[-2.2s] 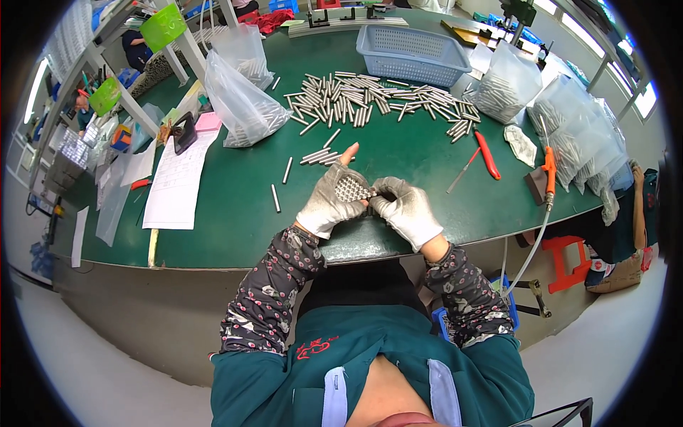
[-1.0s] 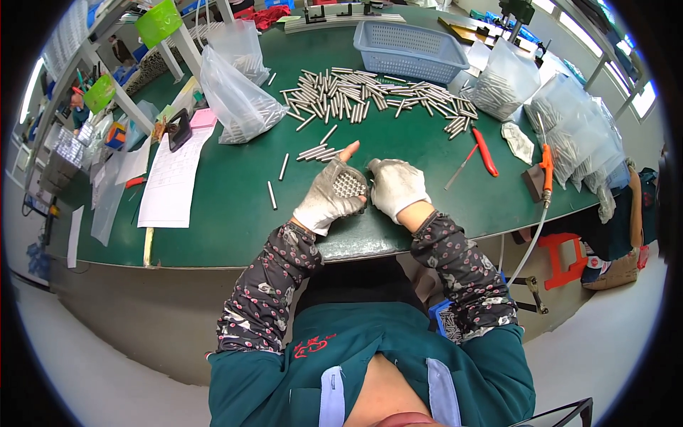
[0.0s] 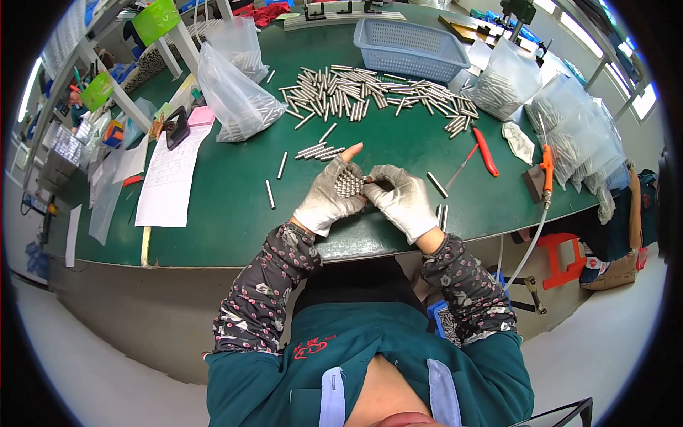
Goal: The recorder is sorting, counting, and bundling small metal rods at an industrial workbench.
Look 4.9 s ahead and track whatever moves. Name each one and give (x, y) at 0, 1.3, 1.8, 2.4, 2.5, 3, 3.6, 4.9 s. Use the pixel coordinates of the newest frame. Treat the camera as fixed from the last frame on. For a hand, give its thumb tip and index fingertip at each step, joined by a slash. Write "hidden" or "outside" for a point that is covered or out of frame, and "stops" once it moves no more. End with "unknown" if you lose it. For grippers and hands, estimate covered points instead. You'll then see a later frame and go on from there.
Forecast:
left hand: (367, 206)/(360, 146) (366, 207)/(360, 148) (366, 207)/(360, 147) (366, 211)/(341, 138) stops
right hand: (368, 186)/(371, 178) (451, 227)/(454, 212) (431, 220)/(425, 212) (364, 200)/(367, 179) (364, 201)/(366, 179) (364, 201)/(365, 182) (365, 197)/(366, 180) (365, 206)/(363, 183)

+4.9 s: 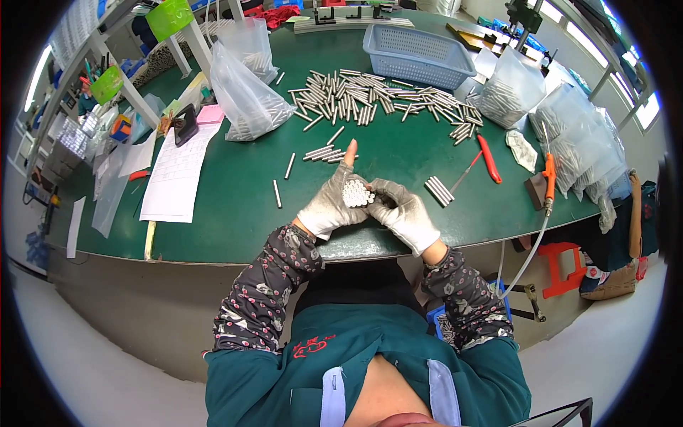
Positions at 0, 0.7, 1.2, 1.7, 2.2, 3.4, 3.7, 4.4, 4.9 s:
right hand: (369, 208)/(368, 186) (367, 202)/(370, 181) (370, 180)/(371, 173) (366, 181)/(364, 171) (366, 168)/(363, 161) (371, 197)/(369, 185) (370, 195)/(368, 184) (370, 192)/(368, 184) (370, 198)/(369, 188)

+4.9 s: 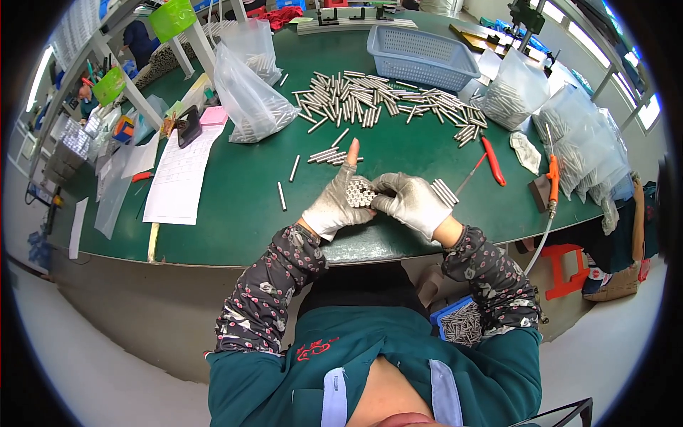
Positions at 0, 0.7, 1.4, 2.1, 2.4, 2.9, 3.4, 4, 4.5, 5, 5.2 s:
right hand: (376, 201)/(374, 191) (363, 189)/(361, 181) (361, 186)/(365, 175) (416, 189)/(412, 187) (384, 184)/(381, 179) (369, 181)/(366, 176) (370, 179)/(369, 175) (367, 170)/(373, 162) (407, 207)/(400, 190) (413, 204)/(409, 200) (412, 208)/(406, 202)

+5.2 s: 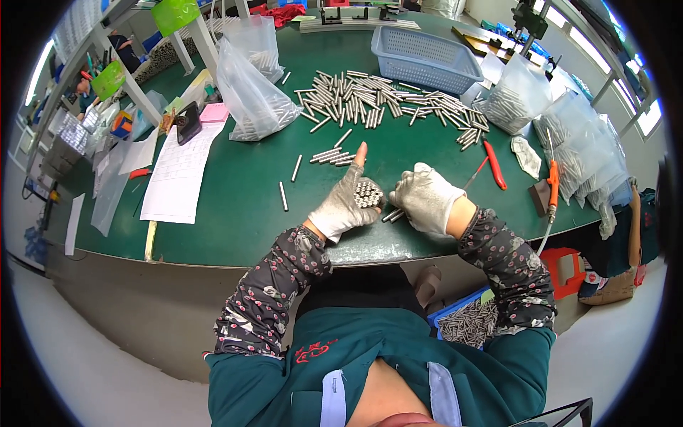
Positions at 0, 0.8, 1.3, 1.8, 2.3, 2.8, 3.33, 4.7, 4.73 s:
bundle of metal rods: (367, 193) (365, 194) (366, 196) (368, 196) (378, 194) (375, 196) (364, 193) (358, 207) (358, 208)
left hand: (377, 219)/(361, 146) (381, 222)/(360, 145) (379, 220)/(358, 143) (381, 215)/(354, 140) (384, 215)/(360, 142) (383, 219)/(368, 149) (378, 218)/(354, 143) (364, 249)/(366, 191) (364, 252)/(367, 193)
right hand: (413, 210)/(407, 204) (378, 210)/(381, 195) (371, 182)/(371, 174) (364, 181)/(366, 176) (379, 178)/(375, 172) (399, 157)/(405, 151) (373, 194)/(379, 180) (339, 223)/(354, 191) (339, 223)/(353, 192)

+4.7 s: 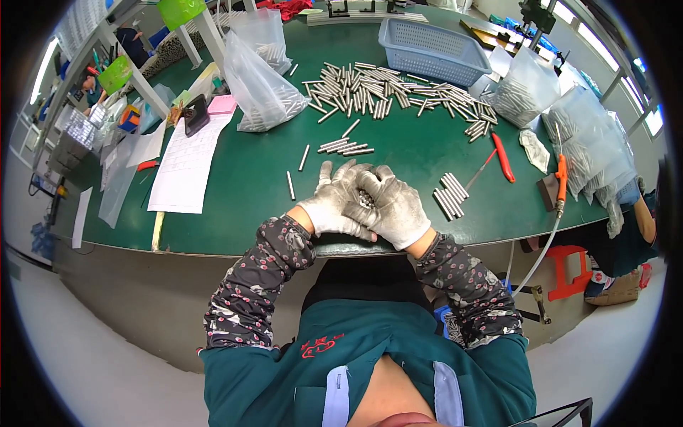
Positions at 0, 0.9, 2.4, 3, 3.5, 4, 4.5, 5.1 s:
bundle of metal rods: (365, 199) (359, 197) (388, 187) (376, 182) stops
left hand: (371, 243)/(375, 184) (373, 220)/(372, 172) (397, 207)/(392, 160) (392, 207)/(386, 170) (393, 206)/(388, 171) (391, 213)/(389, 173) (390, 213)/(386, 157) (391, 204)/(385, 153)
right hand: (346, 213)/(360, 182) (354, 207)/(355, 183) (388, 201)/(390, 170) (377, 186)/(386, 167) (388, 188)/(388, 171) (390, 189)/(392, 178) (386, 183)/(389, 177) (390, 178)/(391, 174)

